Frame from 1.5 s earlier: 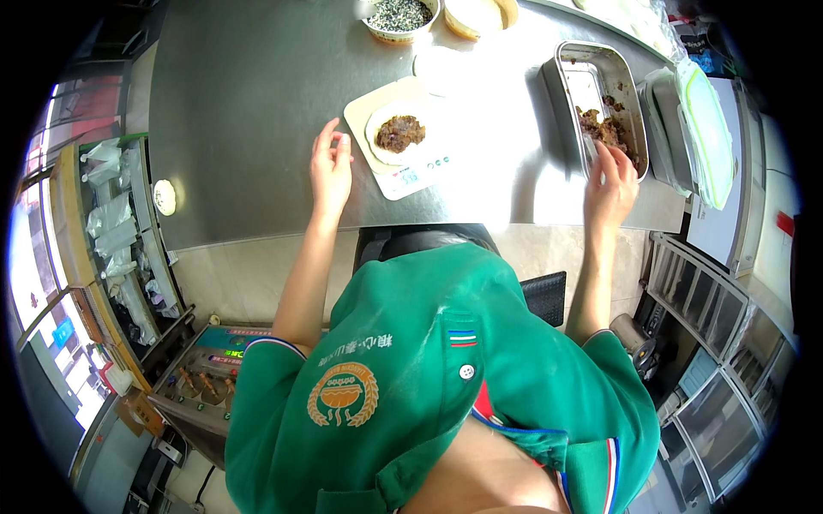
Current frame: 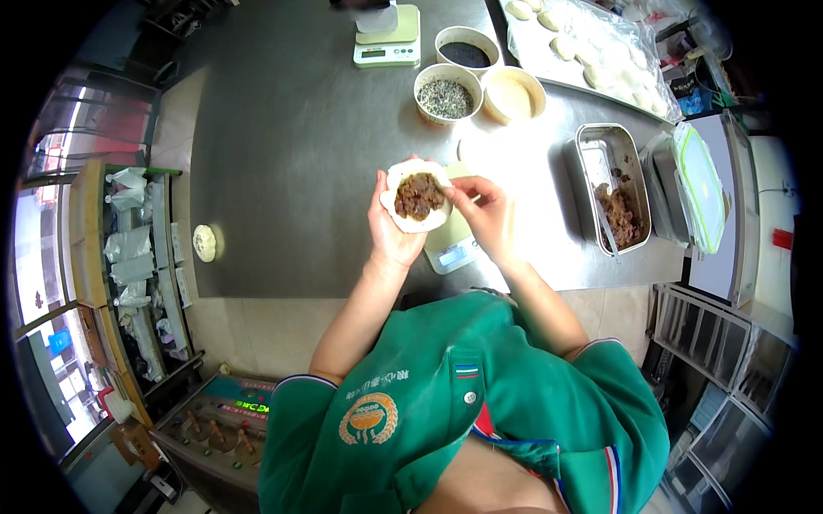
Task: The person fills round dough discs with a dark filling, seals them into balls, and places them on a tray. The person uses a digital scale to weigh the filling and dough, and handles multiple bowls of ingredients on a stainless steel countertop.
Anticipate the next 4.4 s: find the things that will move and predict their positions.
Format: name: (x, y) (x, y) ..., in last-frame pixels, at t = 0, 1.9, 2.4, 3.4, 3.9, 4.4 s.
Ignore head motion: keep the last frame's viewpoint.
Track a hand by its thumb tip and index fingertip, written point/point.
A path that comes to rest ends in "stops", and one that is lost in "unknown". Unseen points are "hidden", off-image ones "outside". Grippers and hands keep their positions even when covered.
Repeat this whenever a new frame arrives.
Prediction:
round dough disc with dark filling: (417, 195) (405, 211) (407, 183) (410, 176) (408, 181) (407, 162)
left hand: (378, 173)/(414, 158) (388, 165)/(422, 188) (374, 147)/(419, 147) (372, 139)/(418, 141) (386, 134)/(416, 155) (376, 127)/(414, 129)
right hand: (448, 193)/(450, 185) (408, 220)/(406, 210) (418, 178)/(417, 168) (421, 166)/(421, 156) (422, 191)/(413, 178) (426, 167)/(426, 157)

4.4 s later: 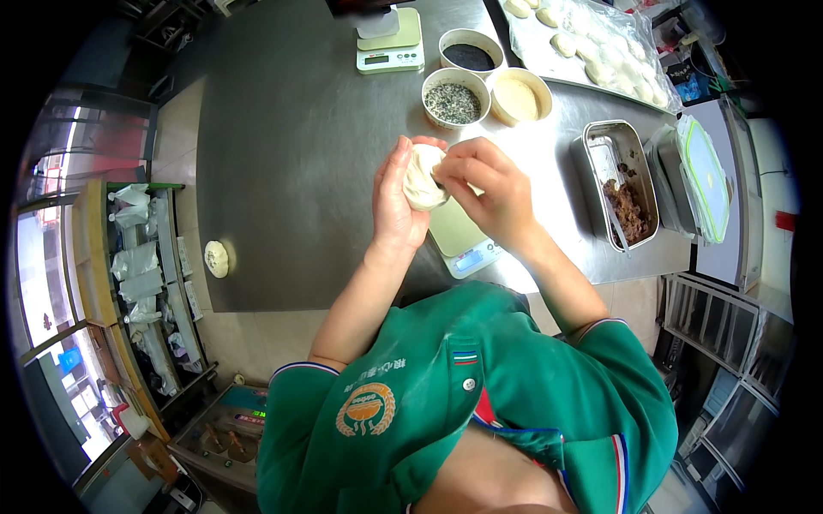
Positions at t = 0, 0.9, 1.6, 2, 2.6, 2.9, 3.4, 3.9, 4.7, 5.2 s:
round dough disc with dark filling: (424, 176) (417, 170) (423, 188) (421, 192) (421, 181) (435, 178) (406, 183) (422, 163) (439, 116) (414, 107)
left hand: (392, 142)/(429, 141) (376, 149)/(414, 125) (400, 144)/(443, 156) (415, 163)/(440, 160) (410, 159)/(431, 152) (407, 175)/(439, 157) (364, 170)/(416, 147) (417, 126)/(440, 129) (457, 115)/(454, 95) (411, 64)/(434, 75)
right hand: (445, 181)/(445, 171) (435, 175)/(435, 164) (447, 199)/(444, 189) (445, 203)/(440, 193) (424, 231)/(438, 194) (451, 147)/(442, 142) (391, 195)/(399, 147) (433, 165)/(441, 121) (545, 168)/(542, 163) (446, 125)/(458, 89)

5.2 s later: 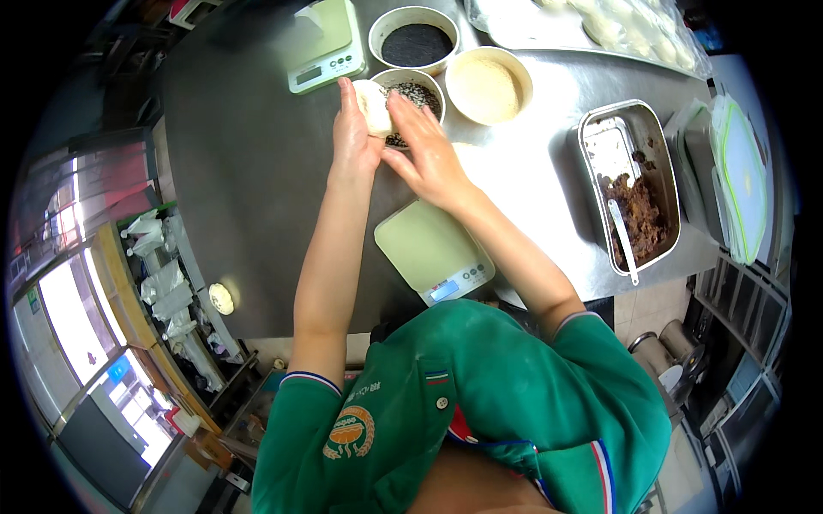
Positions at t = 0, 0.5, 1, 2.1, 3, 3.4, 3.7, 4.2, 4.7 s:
round dough disc with dark filling: (372, 108) (377, 118) (359, 160) (207, 253) stops
round dough disc: (471, 167) (471, 167) (471, 167) (471, 167) (471, 167) (471, 167) (471, 167) (379, 189) (309, 274)
round dough piece: outside outside outside outside outside (542, 3) (547, 7) (447, 181) (459, 168)
clear plastic sheet: (604, 28) (604, 28) (604, 28) (604, 28) (604, 28) outside stops
left hand: (334, 78)/(373, 76) (332, 98)/(373, 95) (252, 204)/(263, 163) (248, 217)/(212, 215) (545, 76)/(535, 37) (537, 77)/(519, 43) (494, 127)/(485, 89) (368, 196)/(372, 179) (312, 248)/(290, 227)
right hand: (385, 154)/(393, 101) (374, 151)/(382, 100) (291, 223)/(277, 175) (518, 250)/(525, 240) (596, 54)/(598, 40) outside (546, 3)/outside (464, 214)/(436, 161) (400, 296)/(376, 274)

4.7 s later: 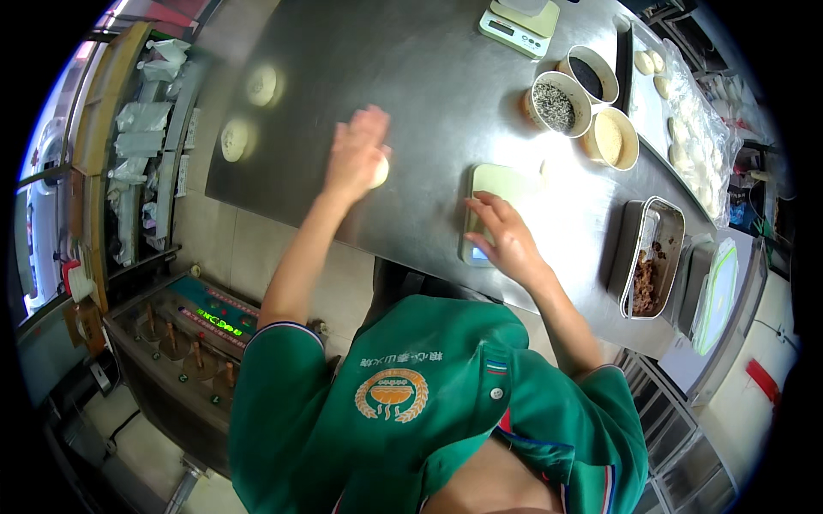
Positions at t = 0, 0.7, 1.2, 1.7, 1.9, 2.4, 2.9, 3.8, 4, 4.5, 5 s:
round dough disc: (372, 168) (358, 167) (364, 162) (456, 149) (532, 170) (626, 252) (617, 257) (614, 263) (621, 264) (638, 266) (637, 260)
flat metal filling spatula: (630, 288) (630, 288) (630, 288) (630, 288) (630, 288) (625, 282) (643, 271) (630, 279) (626, 281) (651, 279) (639, 276)
left hand: (386, 149)/(384, 116) (348, 123)/(354, 116) (353, 163)/(348, 161) (413, 120)/(458, 118) (496, 129)/(531, 134) (612, 210)/(623, 226) (607, 219)/(616, 233) (609, 228)/(617, 244) unknown
right hand: (473, 235)/(472, 201) (383, 221)/(401, 162) (354, 207)/(362, 156) (433, 207)/(452, 158) (526, 275)/(548, 259) (620, 302)/(625, 305) (648, 287)/(647, 284) (635, 288)/(632, 279) (631, 287)/(628, 279) (648, 299)/(659, 284) (637, 312)/(649, 291)

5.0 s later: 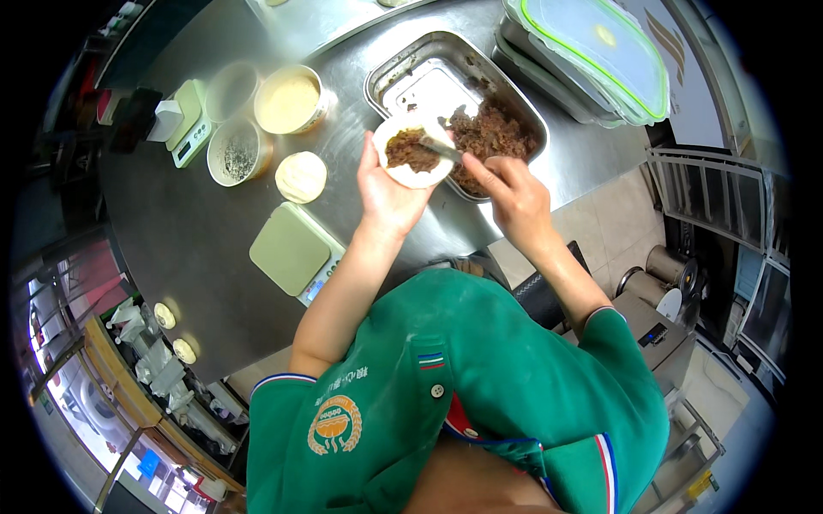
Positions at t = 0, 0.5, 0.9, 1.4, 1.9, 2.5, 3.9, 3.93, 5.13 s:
round dough disc: (413, 150) (397, 172) (391, 169) (376, 169) (317, 220) (287, 256) stops
flat metal filling spatula: (447, 152) (462, 143) (448, 140) (391, 152) (328, 220) (312, 236) (467, 165) (467, 166) (303, 234)
left hand: (369, 132)/(419, 114) (358, 154)/(398, 144) (352, 149)/(394, 140) (328, 164)/(367, 134) (267, 219)/(299, 184) (258, 264)/(253, 252) (414, 151)/(419, 156) (414, 151)/(419, 156) (252, 275)/(248, 263)
right hand: (497, 182)/(467, 157) (484, 151)/(464, 143) (474, 150)/(453, 139) (447, 168)/(419, 153) (366, 219)/(367, 224) (327, 236)/(330, 237) (480, 167)/(470, 159) (482, 169)/(472, 160) (358, 249)/(322, 240)

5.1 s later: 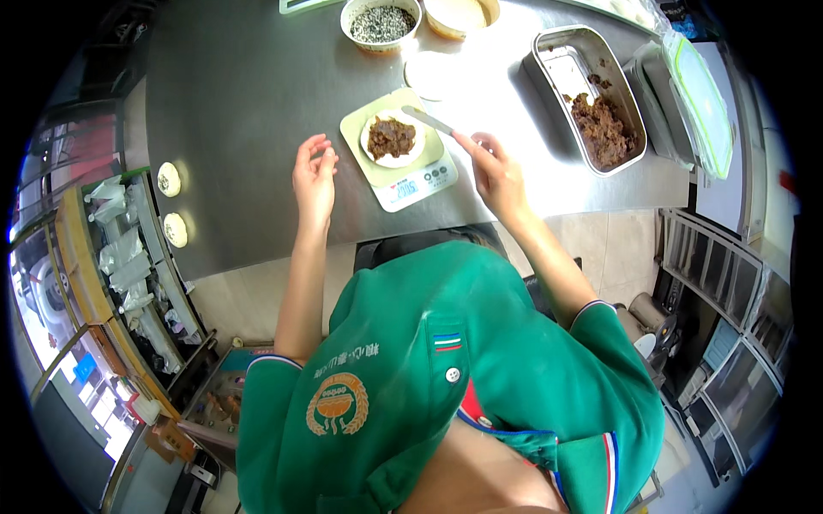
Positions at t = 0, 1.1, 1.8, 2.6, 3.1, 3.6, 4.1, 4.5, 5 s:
round dough disc: (392, 139) (394, 141) (401, 140) (318, 122) (330, 111) (342, 124) (332, 106) (325, 118) (319, 114)
flat metal filling spatula: (435, 123) (578, 120) hidden hidden hidden hidden hidden hidden hidden
left hand: (329, 151)/(325, 138) (366, 151)/(365, 142) (392, 135)/(394, 133) (281, 113)/(325, 83) (317, 102)/(343, 80) (356, 122)/(351, 94) (304, 101)/(338, 76) (289, 103)/(343, 91) (254, 98)/(325, 70)
right hand: (475, 164)/(454, 137) (576, 138)/(571, 121) (426, 123)/(429, 127) (355, 99)/(357, 94) (367, 92)/(367, 84) (363, 110)/(361, 100) (356, 100)/(359, 92) (352, 125)/(347, 111) (352, 105)/(356, 89)

